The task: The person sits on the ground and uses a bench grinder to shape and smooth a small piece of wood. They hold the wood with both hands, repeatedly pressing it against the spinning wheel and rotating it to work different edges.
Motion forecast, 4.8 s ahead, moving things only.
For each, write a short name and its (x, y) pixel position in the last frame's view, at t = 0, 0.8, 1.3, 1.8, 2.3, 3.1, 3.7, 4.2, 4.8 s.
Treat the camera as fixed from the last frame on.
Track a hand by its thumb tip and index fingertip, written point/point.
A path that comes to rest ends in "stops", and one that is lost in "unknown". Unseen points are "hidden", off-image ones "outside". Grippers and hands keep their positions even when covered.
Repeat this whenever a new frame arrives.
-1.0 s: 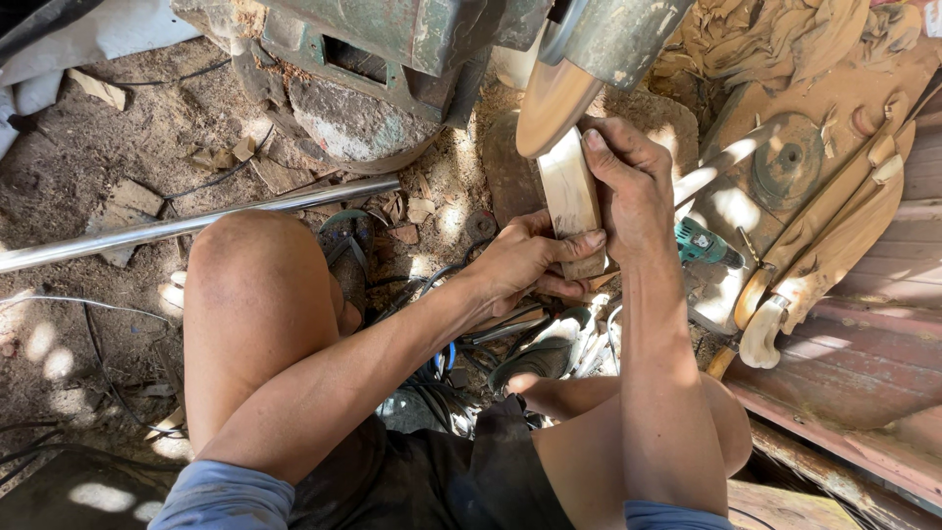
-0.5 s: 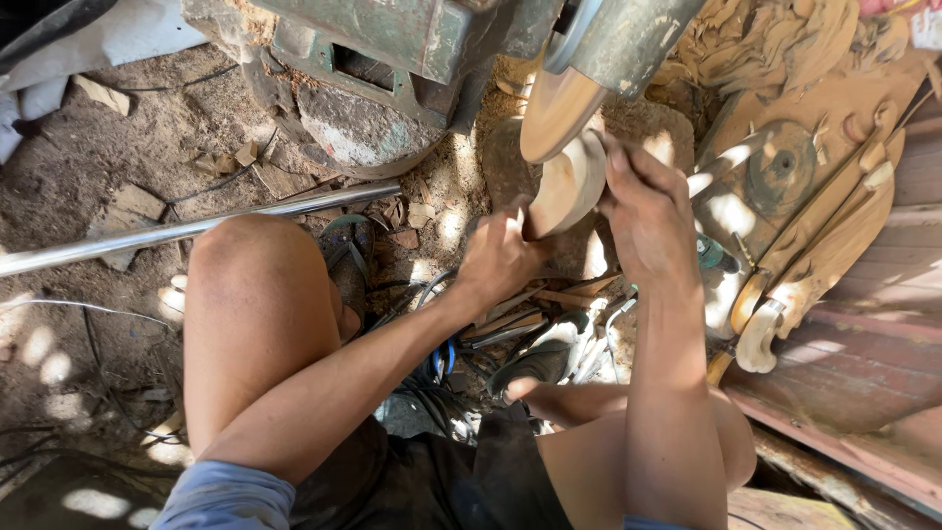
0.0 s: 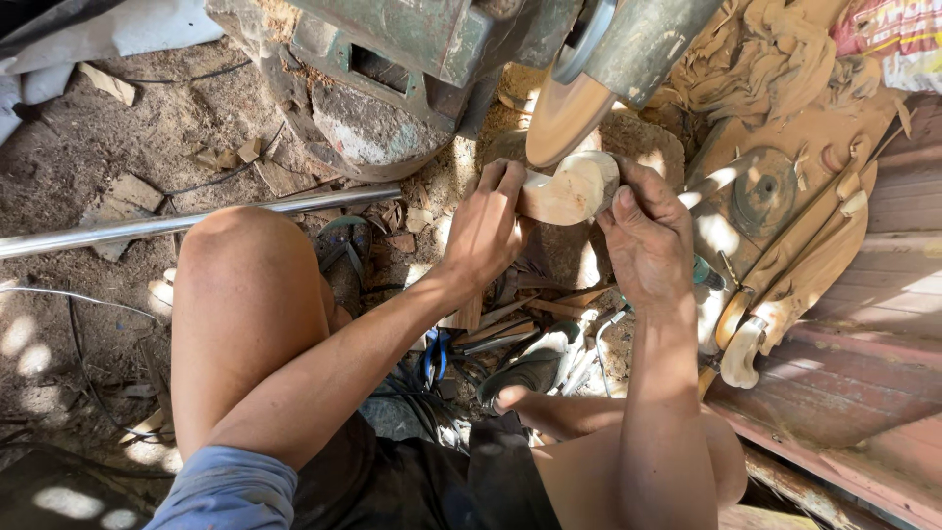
curved pale wooden handle blank: (564, 194) (555, 190) (556, 190) (561, 195) (564, 204) (569, 218) (571, 210) (569, 207) (561, 199)
left hand: (511, 222)/(518, 168) (520, 206)/(516, 169) (542, 222)/(526, 181) (566, 244)/(556, 210) (584, 252)/(573, 233) (561, 233)/(579, 254) (501, 233)/(511, 183) (473, 216)/(501, 162) (486, 204)/(503, 171)
right hand: (626, 192)/(613, 160) (607, 184)/(600, 159) (600, 181)/(592, 159) (600, 174)/(586, 156) (598, 170)/(585, 153) (602, 158)/(582, 149) (621, 209)/(613, 165) (614, 215)/(608, 165) (604, 217)/(602, 161)

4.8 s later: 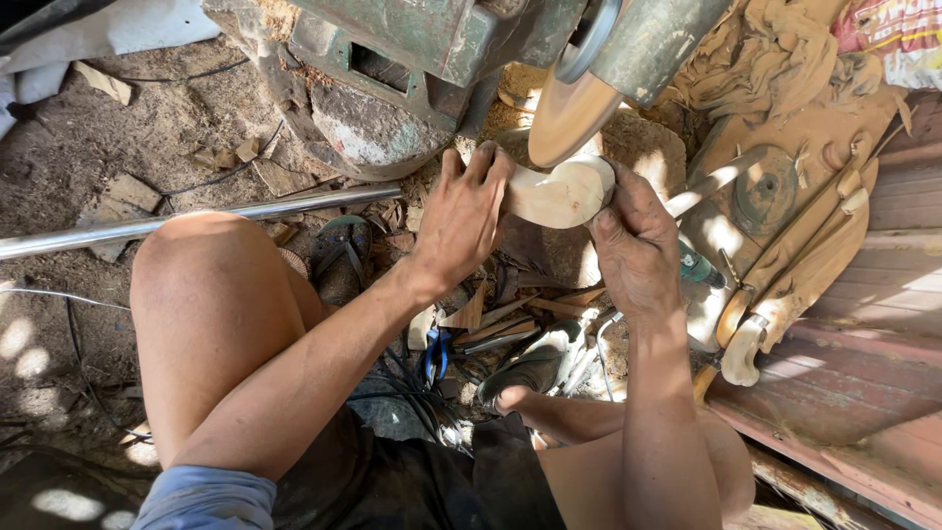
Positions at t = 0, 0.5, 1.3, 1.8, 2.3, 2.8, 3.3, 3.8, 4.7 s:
curved pale wooden handle blank: (559, 197) (556, 190) (550, 186) (550, 183) (552, 183) (553, 193) (566, 206) (569, 213) (584, 202)
left hand: (483, 202)/(501, 168) (483, 202)/(504, 164) (473, 201)/(503, 146) (484, 198)/(503, 139) (476, 197)/(501, 143) (522, 210)/(528, 195) (574, 258)/(572, 238) (581, 249)/(581, 247) (569, 274)/(534, 244)
right hand: (603, 215)/(601, 158) (602, 198)/(599, 154) (596, 192)/(599, 154) (588, 192)/(596, 165) (589, 188)/(596, 161) (593, 182)/(589, 150) (594, 167)/(588, 138) (593, 149)/(589, 137) (635, 196)/(622, 149)

